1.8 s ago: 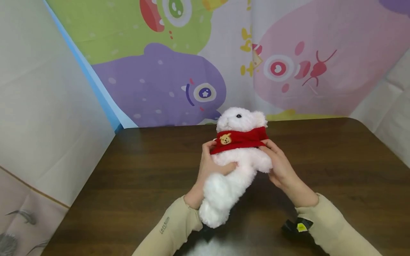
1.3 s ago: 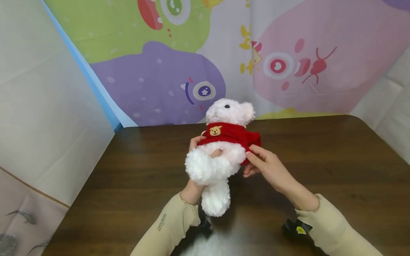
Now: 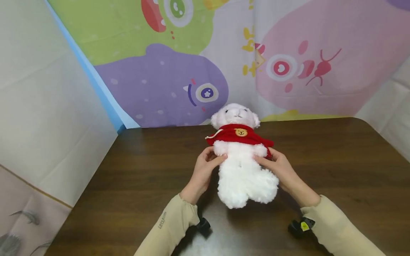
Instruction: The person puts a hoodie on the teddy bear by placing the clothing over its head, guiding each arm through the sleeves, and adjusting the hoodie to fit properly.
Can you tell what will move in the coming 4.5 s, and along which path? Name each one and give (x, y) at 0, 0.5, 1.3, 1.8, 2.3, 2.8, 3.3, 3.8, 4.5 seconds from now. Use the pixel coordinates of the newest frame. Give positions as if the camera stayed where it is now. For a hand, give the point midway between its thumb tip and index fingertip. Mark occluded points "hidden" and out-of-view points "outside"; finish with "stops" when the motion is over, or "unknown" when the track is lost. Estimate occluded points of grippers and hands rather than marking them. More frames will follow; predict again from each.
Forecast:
white teddy bear: (242, 154) (240, 157) (238, 163) (238, 167) (243, 171) (239, 168) (239, 164) (241, 161) (240, 157)
small red hoodie: (239, 136) (239, 143) (239, 147) (236, 149) (240, 158) (240, 156) (240, 151) (241, 146) (240, 147)
left hand: (220, 150) (225, 154) (220, 159) (223, 160) (227, 165) (224, 163) (226, 162) (226, 156) (223, 156)
right hand: (249, 151) (249, 155) (250, 161) (245, 158) (250, 169) (251, 168) (248, 159) (251, 153) (251, 153)

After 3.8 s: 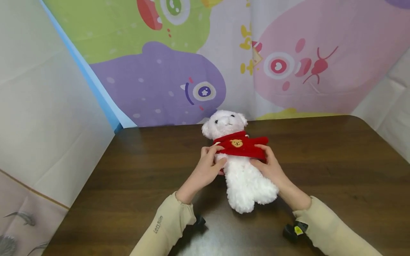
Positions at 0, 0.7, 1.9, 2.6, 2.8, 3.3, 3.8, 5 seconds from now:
white teddy bear: (239, 160) (238, 155) (235, 161) (242, 167) (237, 166) (244, 169) (245, 169) (234, 170)
small red hoodie: (239, 145) (238, 146) (236, 153) (239, 158) (234, 158) (239, 159) (241, 160) (234, 159)
left hand: (224, 155) (220, 155) (222, 156) (216, 167) (206, 161) (212, 159) (219, 167) (206, 150)
right hand: (248, 151) (249, 151) (247, 159) (252, 165) (241, 160) (223, 164) (226, 162) (230, 160)

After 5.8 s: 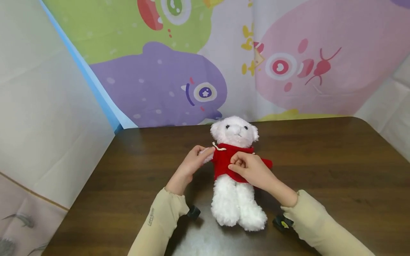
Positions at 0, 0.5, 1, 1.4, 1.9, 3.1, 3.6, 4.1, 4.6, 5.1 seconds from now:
white teddy bear: (234, 171) (233, 170) (233, 170) (231, 171) (229, 170) (227, 172) stops
small red hoodie: (234, 162) (230, 162) (231, 161) (230, 163) (230, 161) (227, 163) (225, 164) (224, 164) (233, 162) (235, 161)
left hand: (208, 150) (206, 151) (209, 149) (208, 151) (207, 151) (238, 158) (234, 158) (232, 155) (230, 158) (227, 158)
right hand: (228, 164) (229, 164) (221, 168) (237, 153) (248, 155) (243, 158) (242, 161) (240, 161) (249, 151) (254, 145)

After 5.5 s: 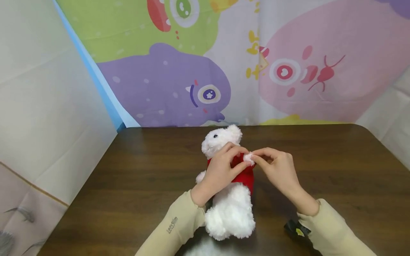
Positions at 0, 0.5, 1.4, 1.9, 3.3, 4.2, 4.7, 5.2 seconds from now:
white teddy bear: (228, 181) (228, 187) (232, 187) (236, 187) (233, 184) (226, 181) (235, 173) (235, 171)
small red hoodie: (236, 173) (235, 178) (237, 178) (241, 174) (231, 171) (226, 168) (234, 159) (234, 159)
left hand: (245, 158) (241, 164) (245, 163) (243, 164) (212, 163) (202, 177) (220, 168) (220, 167)
right hand: (247, 155) (249, 155) (247, 160) (252, 161) (240, 181) (240, 179) (246, 168) (248, 169)

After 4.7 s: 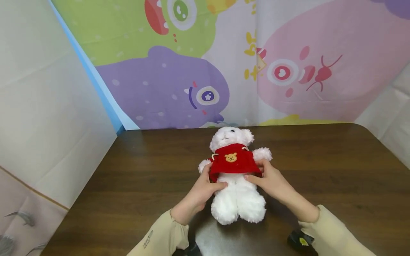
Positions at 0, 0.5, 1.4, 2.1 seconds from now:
white teddy bear: (234, 174) (235, 171) (239, 166) (239, 172)
left hand: (219, 169) (219, 168) (219, 158) (222, 164)
right hand: (245, 168) (247, 170) (251, 158) (249, 164)

